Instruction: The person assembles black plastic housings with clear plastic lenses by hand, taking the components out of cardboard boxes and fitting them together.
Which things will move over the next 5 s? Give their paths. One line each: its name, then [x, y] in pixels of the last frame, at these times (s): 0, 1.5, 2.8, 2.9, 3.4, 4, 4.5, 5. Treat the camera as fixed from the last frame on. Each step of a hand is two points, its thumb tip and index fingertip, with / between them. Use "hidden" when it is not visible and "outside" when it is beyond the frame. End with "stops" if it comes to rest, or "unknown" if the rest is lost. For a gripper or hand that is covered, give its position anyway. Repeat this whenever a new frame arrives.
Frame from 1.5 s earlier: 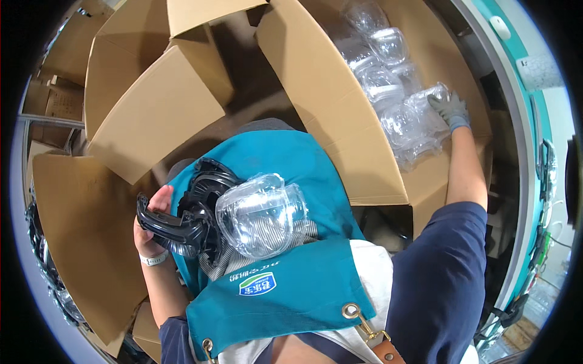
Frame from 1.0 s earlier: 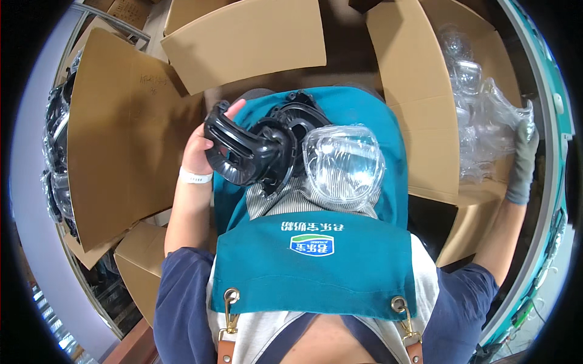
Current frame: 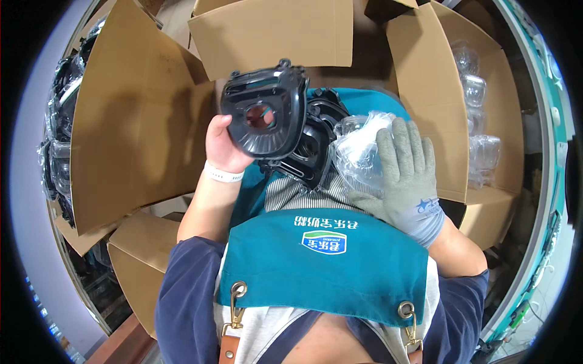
black plastic housing: [264, 111] [289, 96] [322, 102] [326, 102] [305, 94] [323, 71] [292, 89] [300, 117]
clear plastic lens: [369, 150] [374, 85] [358, 100] [351, 95] [320, 94] [317, 88] [290, 108] [297, 138]
left hand: [225, 117]/[256, 94] [290, 116]/[276, 42] [328, 113]/[314, 50] [340, 119]/[317, 55] [244, 87]/[321, 55] [222, 57]/[271, 29] [204, 61]/[241, 58] [197, 85]/[251, 93]
right hand: [363, 196]/[384, 134] [359, 129]/[400, 48] [357, 139]/[379, 51] [349, 135]/[369, 57] [376, 83]/[355, 51] [305, 145]/[359, 68] [335, 156]/[346, 108] [374, 126]/[365, 116]

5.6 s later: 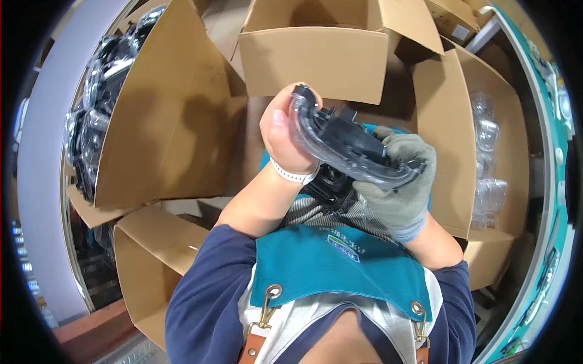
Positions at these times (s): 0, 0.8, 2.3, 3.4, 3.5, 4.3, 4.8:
black plastic housing: [351, 143] [67, 113] hidden hidden hidden hidden hidden
black plastic housing: [328, 188] [328, 188] [333, 176] [345, 127] [346, 127] [348, 123] [354, 84]
clear plastic lens: [344, 160] [73, 116] hidden hidden hidden hidden hidden
clear plastic lens: [379, 190] [380, 181] [445, 140] [383, 126] [382, 125] [364, 124] [356, 94]
left hand: [267, 102]/[303, 111] [35, 136]/[47, 107] [316, 169]/[317, 148] [343, 129]/[355, 91] [347, 130]/[356, 90] [353, 130]/[347, 82] [300, 99]/[332, 80]
right hand: [345, 185]/[391, 145] [388, 198]/[392, 150] [486, 148]/[441, 102] [386, 129]/[396, 87] [385, 130]/[397, 86] [384, 111]/[370, 74] [345, 119]/[395, 67]

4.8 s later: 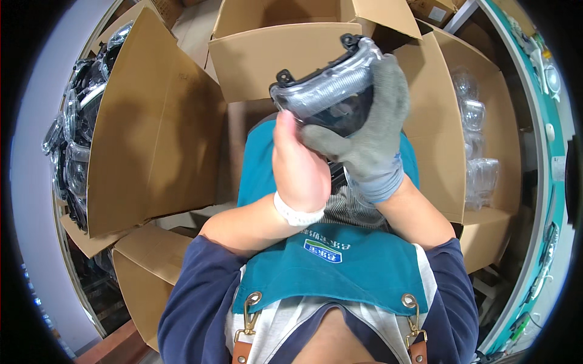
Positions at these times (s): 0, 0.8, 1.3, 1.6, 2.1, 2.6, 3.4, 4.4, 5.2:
black plastic housing: [330, 86] [297, 115] [314, 146] [321, 142] [319, 142] [82, 119] hidden hidden hidden
black plastic housing: [314, 181] [314, 181] [314, 181] [314, 181] [314, 181] [314, 181] [314, 181] [322, 153] [310, 141]
clear plastic lens: [333, 96] [299, 133] [311, 165] [319, 160] [317, 159] [91, 111] hidden hidden hidden
clear plastic lens: [353, 176] [353, 176] [353, 176] [353, 176] [362, 173] [367, 172] [359, 172] [419, 142] [345, 149]
left hand: [276, 107]/[308, 83] [208, 100]/[248, 94] [227, 120]/[263, 124] [242, 122]/[278, 127] [240, 113]/[275, 118] [50, 145]/[61, 127] [113, 16]/[101, 8] [314, 164]/[316, 148] [296, 119]/[331, 112]
right hand: [324, 121]/[372, 63] [383, 113]/[372, 91] [377, 137]/[362, 139] [373, 150]/[368, 144] [320, 176]/[358, 143] [367, 192]/[381, 147] [360, 193]/[369, 147] [448, 152]/[430, 124] [323, 199]/[367, 114]

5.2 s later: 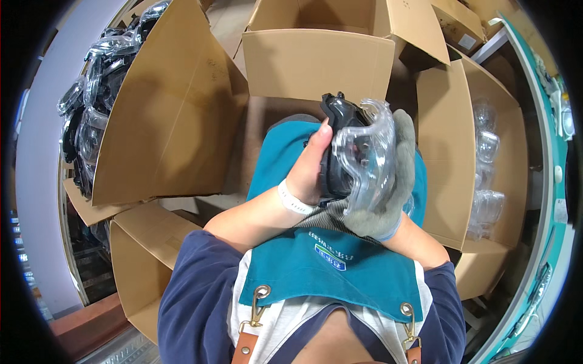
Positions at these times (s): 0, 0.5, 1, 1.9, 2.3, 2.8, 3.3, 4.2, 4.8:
black plastic housing: [341, 146] [335, 143] [346, 145] [348, 116] [342, 127] [330, 143] [77, 55] hidden hidden
black plastic housing: hidden hidden hidden [328, 170] [328, 170] [328, 170] [328, 170] [328, 170] [343, 161]
clear plastic lens: [366, 159] [376, 155] [361, 142] [335, 124] [328, 140] [327, 158] [79, 59] hidden hidden
clear plastic lens: [367, 203] [367, 203] [367, 203] [367, 203] [367, 203] [367, 203] [367, 203] [367, 203] [392, 191]
left hand: [323, 122]/[356, 122] [353, 166]/[343, 100] [350, 147]/[354, 101] [284, 87]/[322, 76] [253, 97]/[284, 97] [265, 118]/[293, 130] unknown
right hand: [338, 203]/[393, 129] [364, 178]/[390, 113] [379, 148]/[383, 106] [366, 158]/[374, 138] [378, 151]/[374, 131] [383, 153]/[371, 145] [371, 220]/[389, 178] [372, 219]/[403, 180] [381, 214]/[408, 177]

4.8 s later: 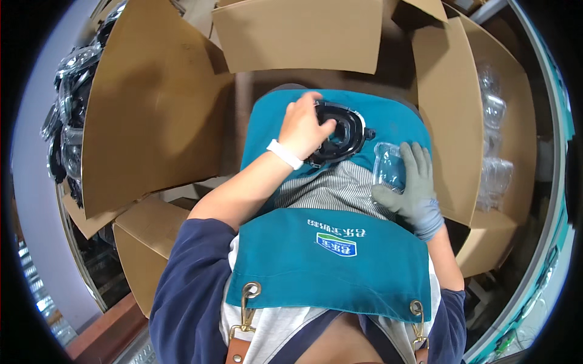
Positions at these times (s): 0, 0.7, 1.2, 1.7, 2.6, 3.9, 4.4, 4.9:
black plastic housing: [335, 134] [359, 179] [361, 130] [358, 130] [374, 91] [340, 126] [344, 149] [317, 127]
clear plastic lens: [390, 170] [439, 193] [404, 147] [387, 143] [391, 109] [346, 147] [345, 172] [317, 145]
left hand: [332, 121]/[318, 100] [355, 139]/[374, 135] [364, 134]/[364, 78] [371, 137]/[368, 84] [307, 101]/[342, 79] [249, 92]/[296, 96] [270, 107]/[304, 105] [270, 74]/[299, 94]
right hand: [382, 190]/[410, 147] [418, 193]/[412, 129] [376, 142]/[400, 97] [350, 159]/[393, 89] [354, 132]/[432, 80] [398, 136]/[383, 125] [332, 180]/[351, 152] [338, 170]/[354, 134]

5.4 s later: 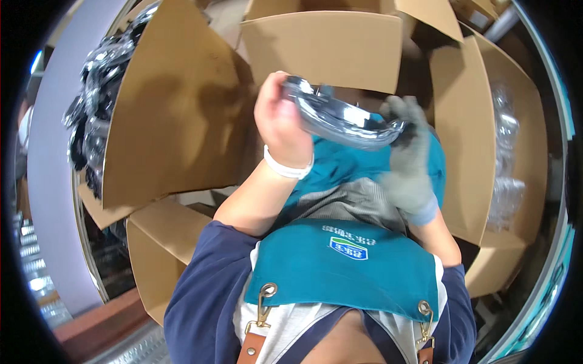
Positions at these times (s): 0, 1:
black plastic housing: [342, 115] [353, 163]
clear plastic lens: [342, 126] [358, 167]
left hand: [299, 99]/[304, 87] [329, 196]/[316, 152]
right hand: [367, 158]/[394, 107] [406, 132]/[381, 113]

